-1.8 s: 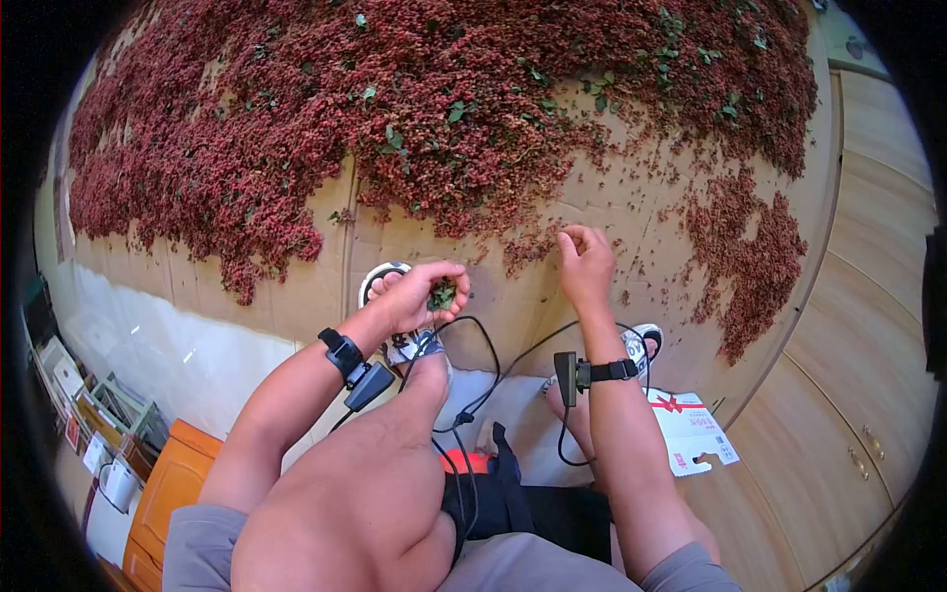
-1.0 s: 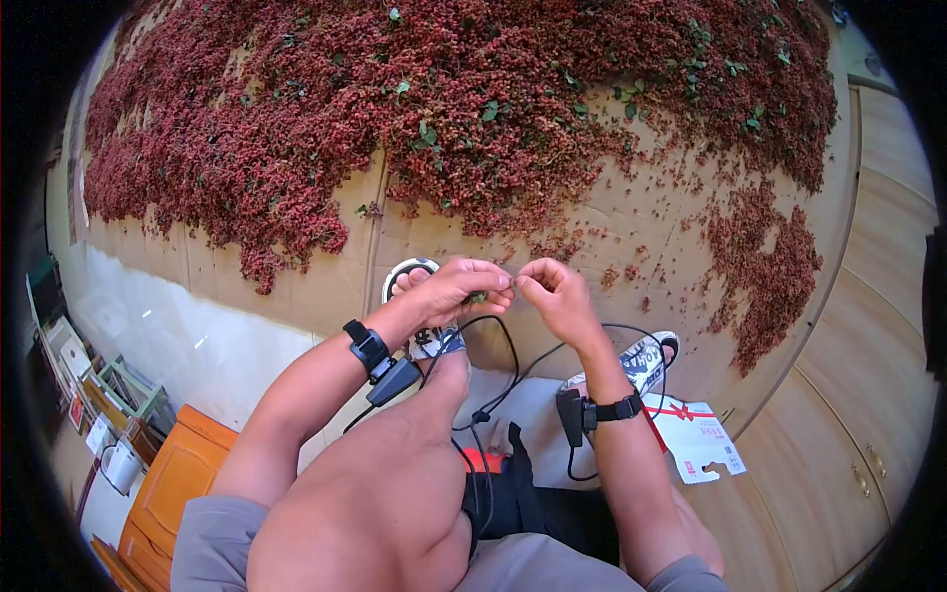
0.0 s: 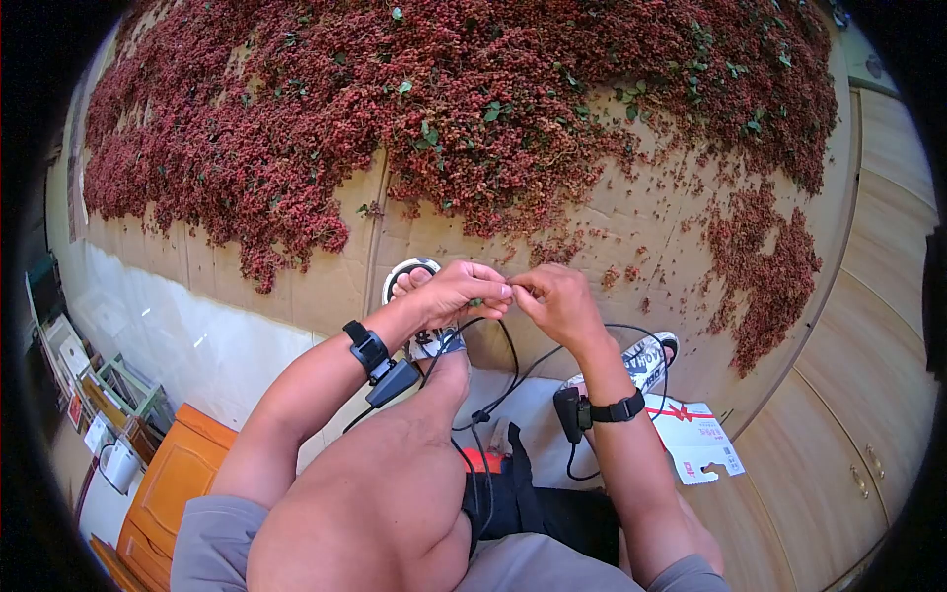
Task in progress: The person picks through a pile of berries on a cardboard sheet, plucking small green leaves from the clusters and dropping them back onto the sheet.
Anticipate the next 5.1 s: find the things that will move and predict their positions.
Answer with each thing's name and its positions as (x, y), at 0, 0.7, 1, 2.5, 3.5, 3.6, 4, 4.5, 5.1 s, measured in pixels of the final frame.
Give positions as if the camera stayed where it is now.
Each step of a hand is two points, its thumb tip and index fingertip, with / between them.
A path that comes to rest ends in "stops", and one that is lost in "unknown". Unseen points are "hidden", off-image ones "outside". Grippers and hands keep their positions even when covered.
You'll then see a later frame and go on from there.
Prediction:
bunch of green leaves: (475, 302) hidden hidden hidden (466, 276) (468, 278) (442, 276) hidden hidden
small green leaf: hidden hidden hidden hidden (531, 217) (510, 243) hidden hidden hidden
left hand: (506, 286)/(507, 291) (510, 287)/(510, 289) (512, 288)/(511, 293) (507, 256)/(505, 270) (486, 241)/(501, 254) (491, 243)/(508, 254) (463, 225)/(447, 262) (441, 205)/(442, 206) (435, 212)/(439, 214)
right hand: (518, 290)/(520, 285) (524, 296)/(527, 296) (526, 296)/(529, 294) (553, 258)/(553, 256) (535, 219)/(530, 227) (523, 240)/(520, 245) (526, 259)/(527, 247) (514, 244)/(510, 236) (513, 245)/(497, 243)

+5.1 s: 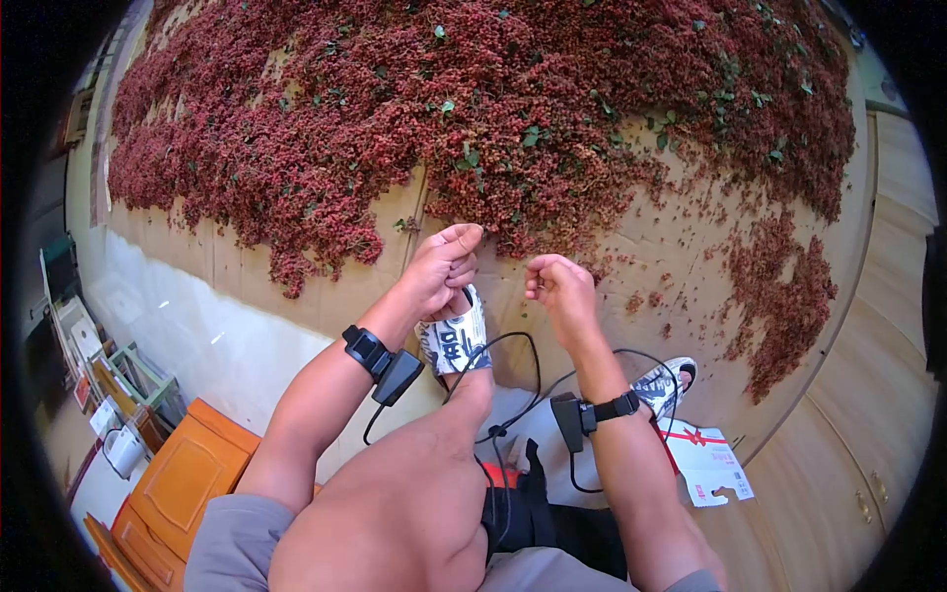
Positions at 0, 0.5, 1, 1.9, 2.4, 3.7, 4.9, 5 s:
bunch of green leaves: hidden hidden hidden hidden hidden hidden (437, 248) (447, 272)
left hand: (474, 232)/(477, 234) (487, 239)/(479, 242) (490, 236)/(491, 242) (531, 269)/(534, 272) (531, 275)/(533, 272) (449, 239)/(444, 231) (458, 246)/(457, 241) (465, 250)/(468, 257)
right hand: (546, 268)/(531, 265) (544, 273)/(533, 273) (536, 277)/(522, 275) (542, 274)/(543, 276) (586, 277)/(579, 281) (527, 227)/(538, 215) (553, 310)/(531, 304) (553, 298)/(533, 293)

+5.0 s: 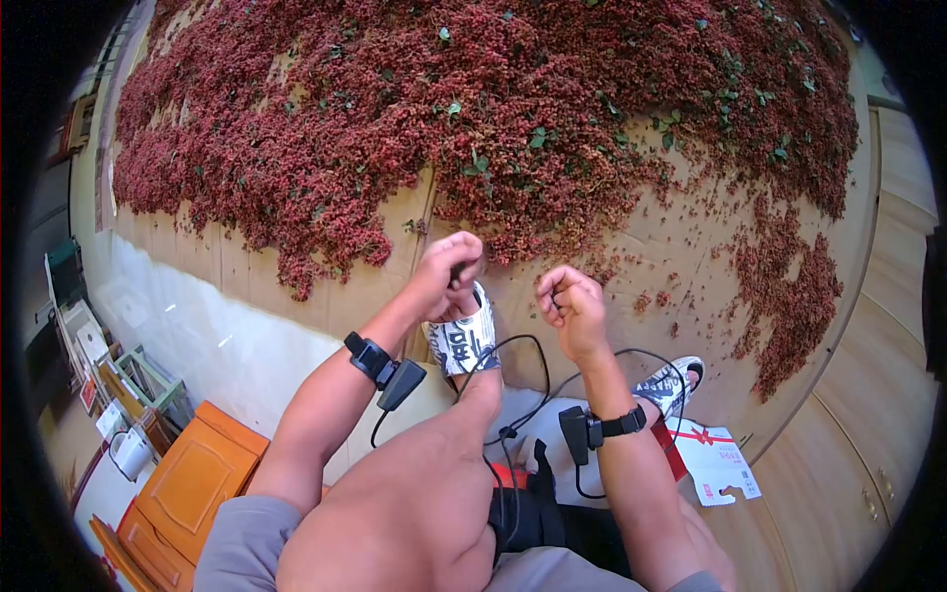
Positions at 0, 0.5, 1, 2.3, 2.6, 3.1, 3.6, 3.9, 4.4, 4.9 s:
bunch of green leaves: (456, 274) (496, 296) (468, 287) (476, 303) (469, 294) (472, 288) (484, 297) (484, 300) (494, 297) (483, 300)
left hand: (473, 251)/(476, 259) (502, 259)/(525, 291) (479, 256)/(487, 275) (508, 276)/(490, 301) (497, 265)/(482, 290) (495, 252)/(507, 276) (503, 262)/(504, 287) (501, 268)/(507, 287) (511, 262)/(519, 287) (506, 266)/(498, 291)
right hand: (562, 298)/(542, 293) (592, 274)/(542, 250) (536, 323)/(541, 316) (562, 250)/(567, 232) (535, 254)/(528, 242) (542, 267)/(545, 263) (557, 234)/(565, 231) (554, 234)/(561, 232) (552, 268)/(551, 257) (579, 239)/(584, 224)

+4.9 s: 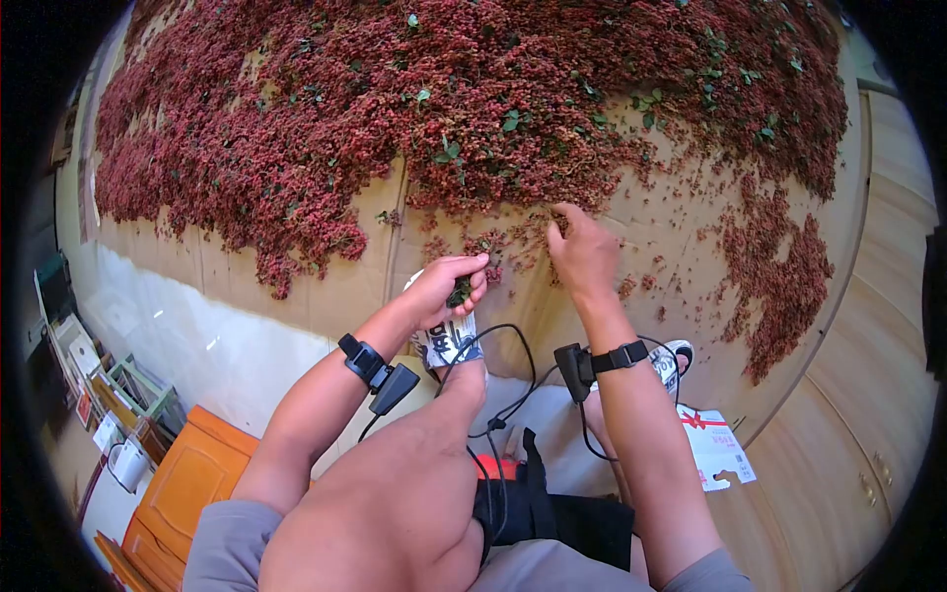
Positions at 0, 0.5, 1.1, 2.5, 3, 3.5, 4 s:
bunch of green leaves: (460, 290) (471, 292) (484, 288) (478, 290) (485, 298) (485, 295) (486, 278)
thin berry stem: hidden hidden (529, 271) (543, 279) (533, 289) (524, 286) (521, 294)
left hand: (482, 253)/(474, 281) (496, 260)/(503, 278) (521, 266)/(520, 272) (513, 262)/(513, 274) (522, 285)/(521, 288) (517, 281)/(518, 283) (517, 289)/(515, 292)
right hand: (558, 224)/(562, 208) (570, 229)/(569, 227) (536, 271)/(532, 271) (550, 276)/(545, 280) (544, 280)/(539, 282) (529, 295)/(531, 289) (529, 299)/(538, 292)

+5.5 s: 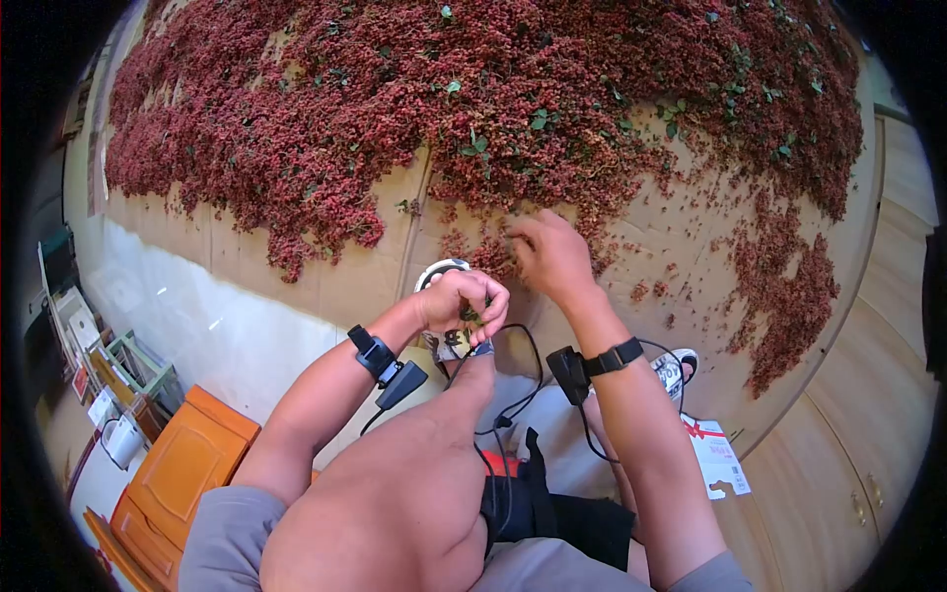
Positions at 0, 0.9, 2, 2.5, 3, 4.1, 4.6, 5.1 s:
bunch of green leaves: (471, 311) (469, 269) (438, 260) (451, 262) (479, 291) (465, 287) stops
left hand: (479, 308)/(480, 319) (489, 229)/(478, 264) (450, 222)/(454, 245) (465, 229)/(471, 245) (497, 253)/(508, 278) (484, 252)/(481, 278) stops
right hand: (524, 243)/(516, 230) (529, 242)/(539, 233) (553, 261)/(559, 236) (525, 255)/(522, 249) (506, 292)/(507, 288) (585, 252)/(585, 230) (566, 217)/(574, 202) (569, 206)/(572, 199)

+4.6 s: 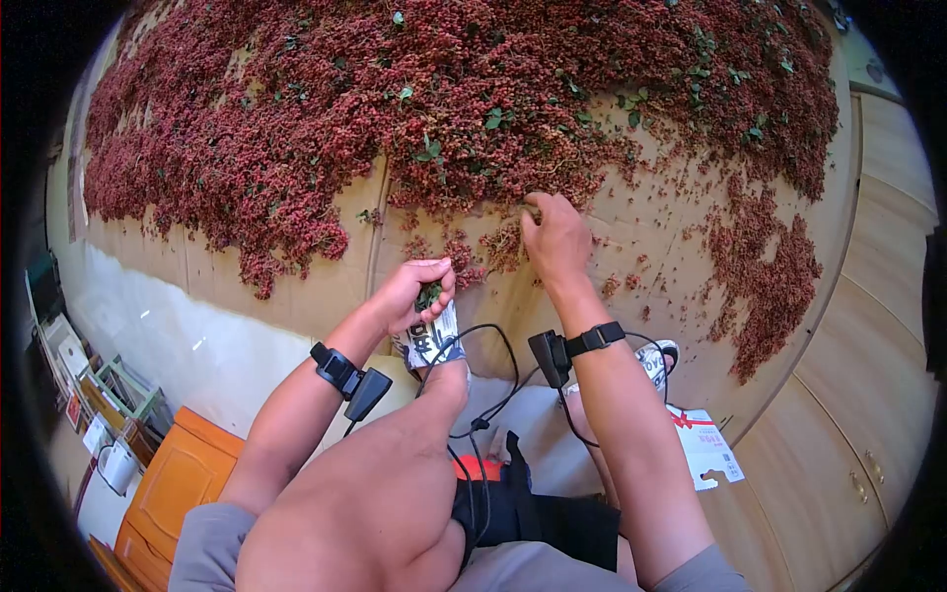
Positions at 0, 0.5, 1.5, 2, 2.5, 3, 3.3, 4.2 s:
bunch of green leaves: (428, 296) (428, 296) hidden hidden hidden hidden hidden (480, 300)
left hand: (445, 259)/(444, 284) (443, 260)/(443, 286) (409, 235)/(387, 270) (440, 253)/(411, 286) (451, 254)/(420, 283) (453, 254)/(421, 283) (455, 259)/(427, 286) (506, 245)/(510, 282)
right hand: (527, 215)/(534, 200) (529, 204)/(532, 197) (474, 268)/(467, 242) (638, 245)/(639, 226) (582, 191)/(593, 162) (648, 172)/(655, 160) (644, 160)/(649, 153) (509, 285)/(503, 280)

